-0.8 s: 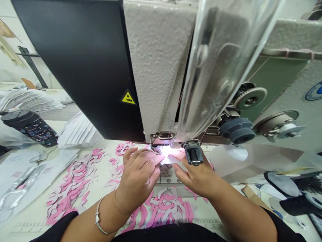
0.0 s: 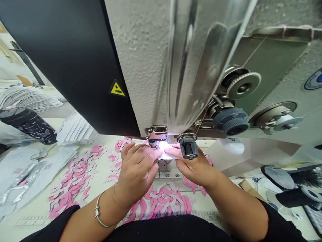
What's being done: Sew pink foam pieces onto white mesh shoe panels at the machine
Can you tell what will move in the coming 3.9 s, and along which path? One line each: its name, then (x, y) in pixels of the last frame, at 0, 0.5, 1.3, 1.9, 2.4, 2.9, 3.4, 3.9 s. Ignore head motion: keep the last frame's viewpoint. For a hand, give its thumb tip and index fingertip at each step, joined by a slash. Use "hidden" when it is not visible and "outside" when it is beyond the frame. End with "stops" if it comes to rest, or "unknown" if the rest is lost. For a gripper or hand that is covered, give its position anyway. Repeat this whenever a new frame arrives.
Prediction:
right hand: (180, 157)/(165, 151) (175, 162)/(164, 156) (174, 159)/(161, 154) (175, 159)/(163, 154) (175, 160)/(164, 156) (177, 159)/(168, 156) (178, 159)/(168, 156) (175, 161)/(167, 160)

